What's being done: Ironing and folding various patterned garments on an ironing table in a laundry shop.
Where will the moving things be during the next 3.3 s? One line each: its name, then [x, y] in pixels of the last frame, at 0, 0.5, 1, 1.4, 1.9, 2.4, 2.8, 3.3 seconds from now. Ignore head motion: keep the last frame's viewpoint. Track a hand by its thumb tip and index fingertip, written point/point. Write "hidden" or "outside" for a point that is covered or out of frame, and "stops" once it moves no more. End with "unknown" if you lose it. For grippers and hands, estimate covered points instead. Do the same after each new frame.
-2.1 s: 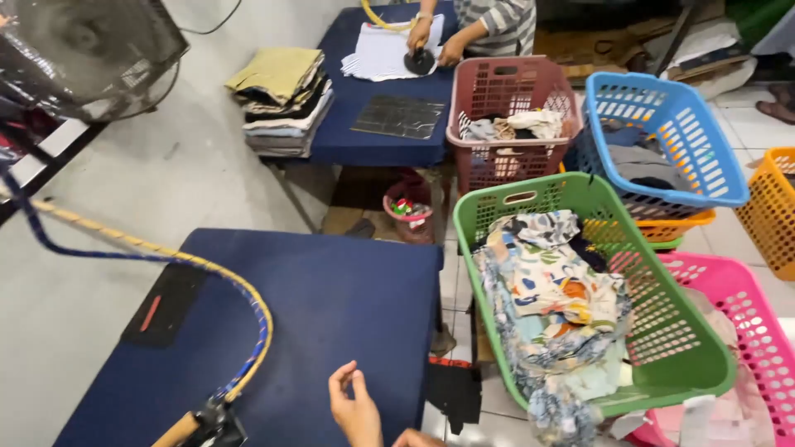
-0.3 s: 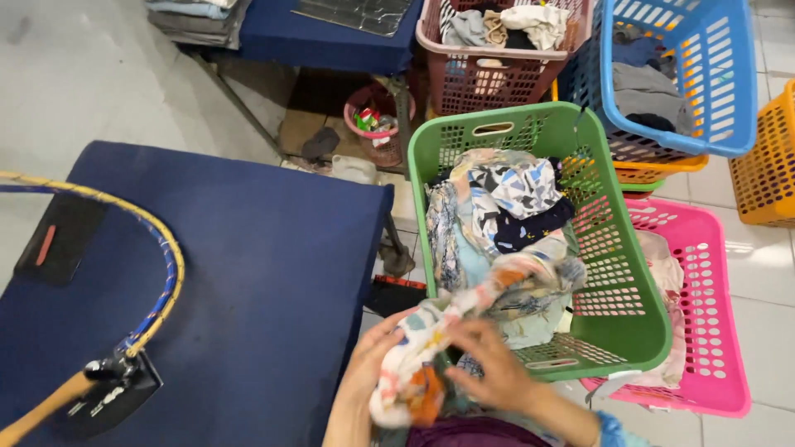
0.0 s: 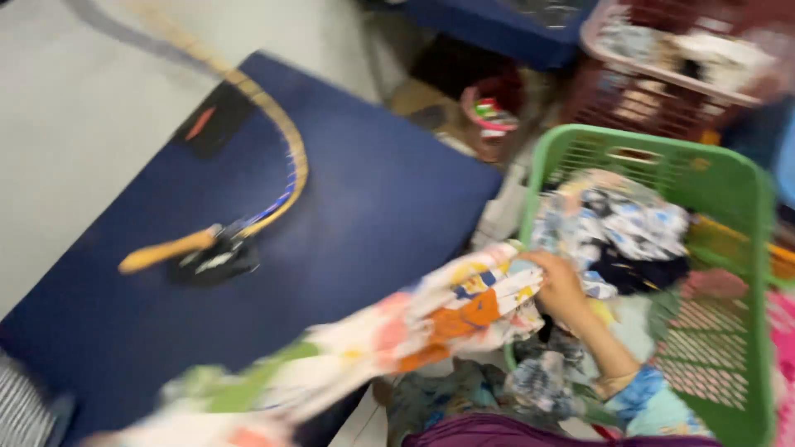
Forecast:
white pants with colorful abstract print: [373, 338] [187, 385] [238, 422] [248, 418] [270, 428] [365, 349] [377, 331] [381, 356]
right hand: [521, 277]/[518, 259] [489, 283]/[477, 272] [337, 356]/[330, 342] [308, 345]/[299, 338] outside [399, 323]/[389, 307] [388, 311]/[378, 262] [392, 341]/[382, 305]

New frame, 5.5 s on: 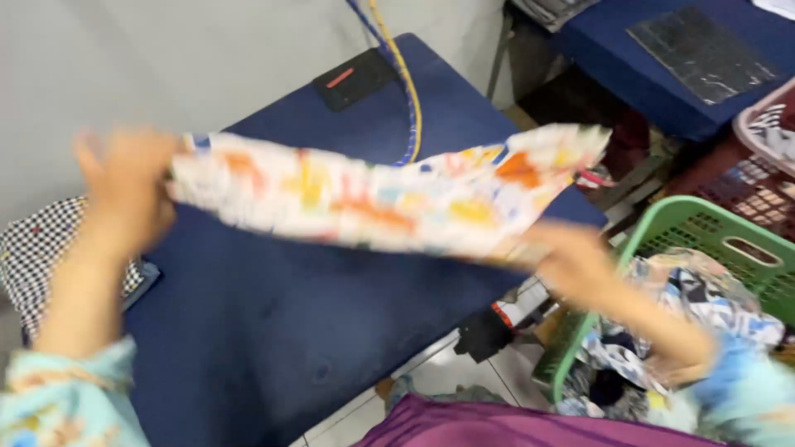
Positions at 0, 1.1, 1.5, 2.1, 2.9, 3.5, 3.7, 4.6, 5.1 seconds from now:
white pants with colorful abstract print: [385, 205] [312, 349] [319, 345] [311, 337] [299, 327] [309, 328] stops
black steam iron with wooden handle: [316, 180] [316, 180] [316, 180] [316, 180] [316, 180] [316, 180] [321, 172] [424, 189] [387, 301]
left hand: [171, 179]/[185, 146] [288, 405]/[277, 422] [308, 366]/[294, 370] [316, 359]/[298, 348] [327, 275]/[327, 258] [375, 226]/[370, 209] [324, 240]/[324, 228] [287, 271]/[289, 267] [264, 267]/[266, 269]
right hand: [529, 236]/[520, 214] [325, 198]/[307, 194] [461, 169]/[461, 169] [383, 238]/[377, 242] [448, 168]/[459, 167] [370, 159]/[364, 131] [320, 160]/[304, 143] [431, 180]/[417, 167] [387, 292]/[374, 302]

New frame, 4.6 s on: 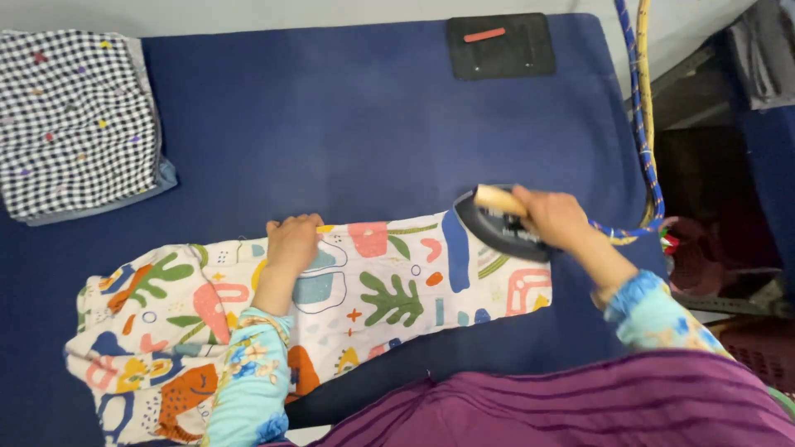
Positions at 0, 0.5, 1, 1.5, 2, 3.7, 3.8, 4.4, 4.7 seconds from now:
white pants with colorful abstract print: [325, 304] [325, 304] [325, 304] [325, 304] [271, 325] [309, 294] [327, 289] [301, 293] [306, 295]
black steam iron with wooden handle: [506, 221] [406, 334] [345, 281] [262, 250] [208, 241] [505, 137] stops
left hand: [315, 238]/[318, 233] [294, 228]/[294, 229] [267, 236]/[270, 226] [130, 279]/[114, 278] [75, 296]/[39, 280] [249, 358]/[256, 335] [241, 348]/[227, 329] [259, 386]/[262, 372] [245, 395]/[256, 385]
right hand: [525, 224]/[516, 200] [419, 335]/[399, 335] [353, 283]/[351, 278] [258, 248]/[242, 238] [185, 246]/[166, 229] [355, 312]/[338, 312] [395, 279]/[392, 281] [514, 238]/[524, 226] [516, 208]/[529, 218]

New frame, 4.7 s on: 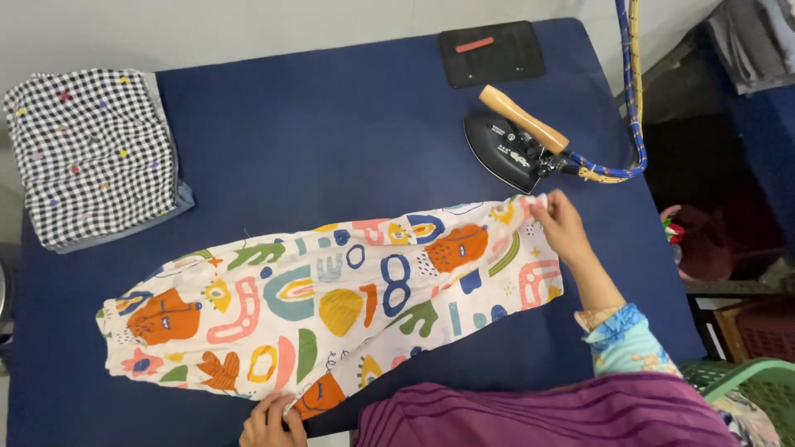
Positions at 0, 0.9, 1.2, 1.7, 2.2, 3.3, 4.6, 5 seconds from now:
white pants with colorful abstract print: [333, 304] [333, 299] [348, 275] [344, 305] stops
black steam iron with wooden handle: [515, 142] [515, 142] [515, 142] [515, 142] [515, 142] [521, 222] [283, 282] [214, 326]
left hand: [281, 407]/[291, 396] [280, 403]/[287, 396] [272, 402]/[275, 407] [291, 412]/[281, 407] [357, 320]/[340, 297] [393, 231]/[386, 231] [174, 275]/[169, 281] [129, 301]/[135, 278]
right hand: [530, 205]/[543, 213] [544, 137]/[539, 112] [602, 190]/[602, 186] [563, 287]/[567, 268] [530, 180]/[548, 140] [536, 219]/[526, 201] [300, 277]/[294, 272] [234, 314]/[222, 314]

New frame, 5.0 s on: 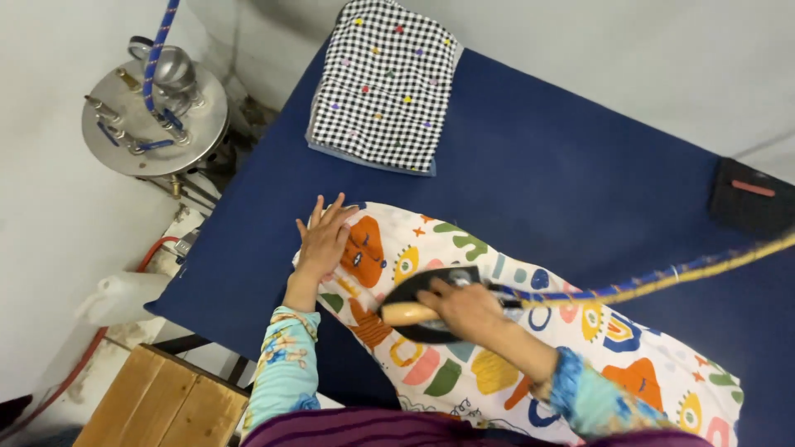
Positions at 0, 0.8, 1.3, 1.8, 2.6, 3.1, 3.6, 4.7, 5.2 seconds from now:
white pants with colorful abstract print: [497, 354] [497, 354] [497, 354] [497, 354] [483, 315] [453, 316] [452, 306] stops
black steam iron with wooden handle: [437, 307] [486, 430] outside outside outside stops
left hand: [346, 226]/[358, 208] [425, 243]/[413, 206] [393, 392]/[387, 363] [406, 404]/[415, 398] [492, 297]/[508, 301] [493, 326]/[492, 287] [433, 327]/[432, 321] [446, 320]/[450, 317] [458, 304]/[446, 289]
right hand: [447, 303]/[429, 294] [458, 424]/[447, 410] outside [782, 392]/outside [607, 391]/[629, 343] [550, 351]/[577, 317] [600, 364]/[623, 331] [500, 341]/[493, 339] [704, 325]/[713, 304]

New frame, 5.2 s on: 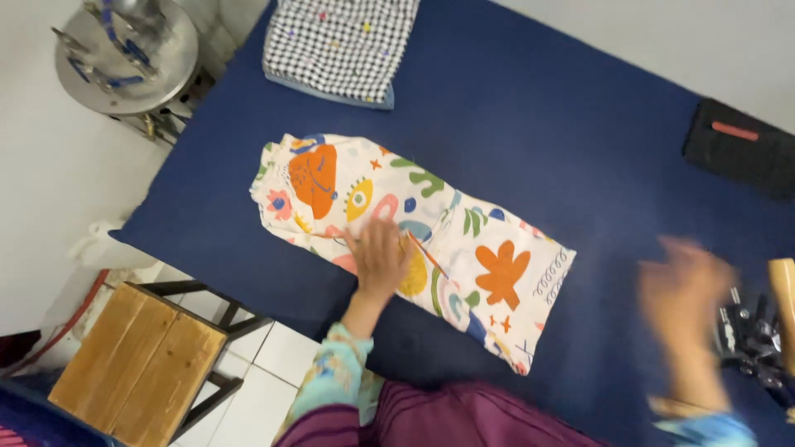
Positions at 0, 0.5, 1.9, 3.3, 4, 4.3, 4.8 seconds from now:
white pants with colorful abstract print: [410, 242] [410, 242] [429, 234] [470, 270] [470, 270] [470, 270] [430, 240]
black steam iron with wooden handle: [758, 325] [690, 314] [511, 125] [460, 264] [565, 295] [671, 287] [671, 287]
left hand: [407, 237]/[394, 221] [277, 226]/[259, 229] [409, 265]/[407, 241] [383, 276]/[370, 265] [382, 281]/[367, 265] [377, 273]/[375, 262] [374, 306]/[369, 295]
right hand: [654, 265]/[663, 242] [703, 310]/[717, 291] [427, 211]/[436, 172] [481, 274]/[463, 249] [584, 304]/[593, 285] [594, 239]/[616, 207] [475, 174]/[475, 145]

